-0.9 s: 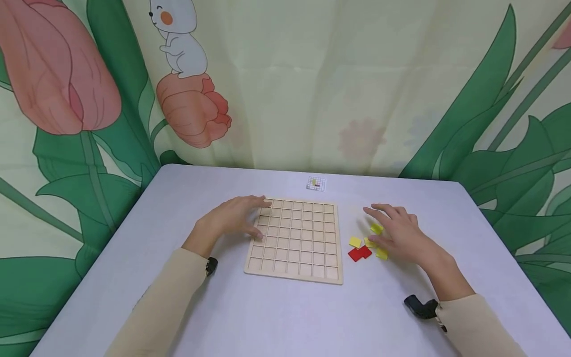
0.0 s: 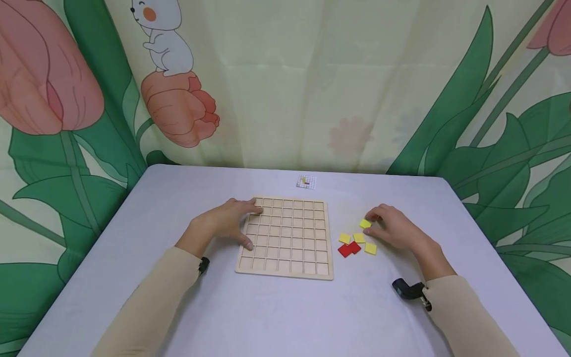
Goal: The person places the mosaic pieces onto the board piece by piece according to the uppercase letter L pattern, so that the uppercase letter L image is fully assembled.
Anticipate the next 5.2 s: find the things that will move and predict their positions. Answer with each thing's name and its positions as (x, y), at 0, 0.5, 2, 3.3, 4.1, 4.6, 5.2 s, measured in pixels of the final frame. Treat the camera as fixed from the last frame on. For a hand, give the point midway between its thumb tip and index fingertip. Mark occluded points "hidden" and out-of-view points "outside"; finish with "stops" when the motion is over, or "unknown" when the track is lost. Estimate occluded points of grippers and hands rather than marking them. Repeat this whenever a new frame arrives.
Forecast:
yellow square tile: (365, 224) (362, 221) (301, 201) (278, 207) stops
right hand: (369, 226) (366, 225) (304, 202) (280, 208) (287, 209) (313, 211) (339, 220)

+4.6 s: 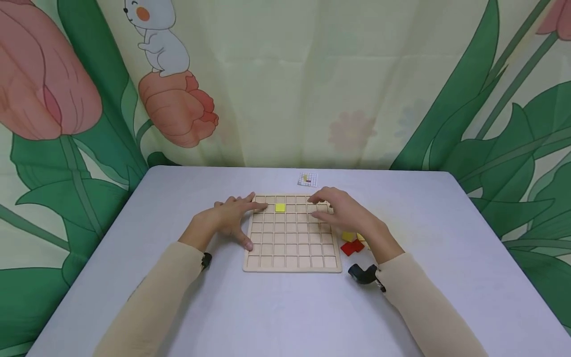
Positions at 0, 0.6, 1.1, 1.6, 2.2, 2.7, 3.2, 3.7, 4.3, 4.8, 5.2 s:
yellow square tile: (374, 246) (374, 246) (374, 246) (374, 246) (374, 246) (374, 245) (363, 233) (336, 214) (313, 210) (298, 209) (287, 208)
right hand: (314, 210) (340, 218) (365, 230) (376, 240) (379, 248) (379, 249) (369, 238) (343, 219) (318, 213) (302, 212) (292, 211)

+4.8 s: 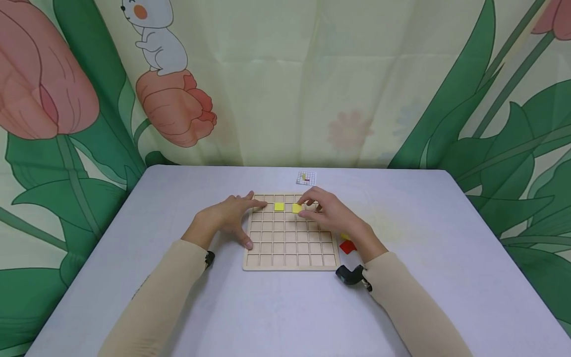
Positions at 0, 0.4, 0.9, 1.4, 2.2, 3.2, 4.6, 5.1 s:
yellow square tile: (297, 208) (286, 207) (279, 211) stops
yellow square tile: (361, 234) (361, 234) (361, 234) (361, 234) (361, 234) (361, 234) (349, 221) (327, 212)
left hand: (264, 226) (262, 225) (262, 224) (260, 226) (254, 231) stops
right hand: (301, 211) (291, 210) (284, 213) (282, 216) (317, 217) (362, 230) (350, 221) (328, 213)

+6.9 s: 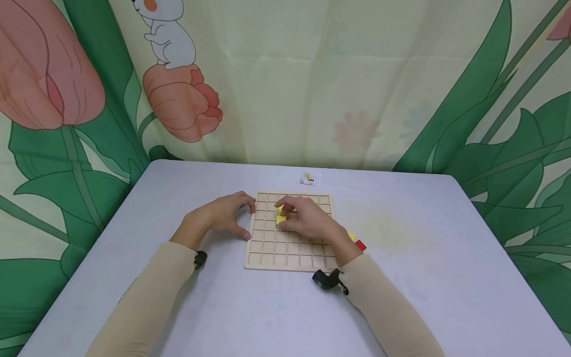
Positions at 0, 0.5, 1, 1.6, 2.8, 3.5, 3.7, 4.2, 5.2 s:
right hand: (280, 217) (279, 219) (281, 217) (284, 214) (308, 216) (341, 220) (348, 222) (354, 228) (358, 232)

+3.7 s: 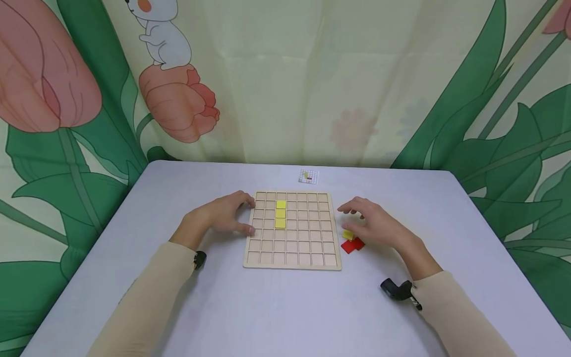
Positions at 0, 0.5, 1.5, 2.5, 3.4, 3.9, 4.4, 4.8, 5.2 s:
yellow square tile: (348, 235) (348, 235) (351, 225) (335, 212) (303, 210) (285, 219) (280, 230) stops
right hand: (345, 219) (352, 226) (356, 229) (340, 216) (308, 213) (289, 224) (285, 234) stops

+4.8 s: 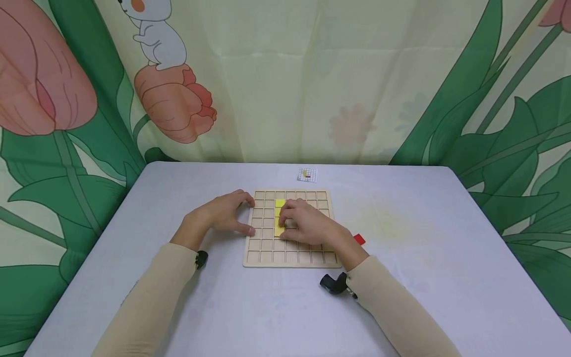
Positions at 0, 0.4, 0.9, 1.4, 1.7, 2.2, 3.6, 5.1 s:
red square tile: (347, 245) (347, 245) (347, 245) (347, 245) (347, 245) (347, 245) (350, 229) (312, 211)
right hand: (283, 234) (283, 235) (296, 226) (318, 230) (330, 235) (344, 241) (354, 233) (314, 215)

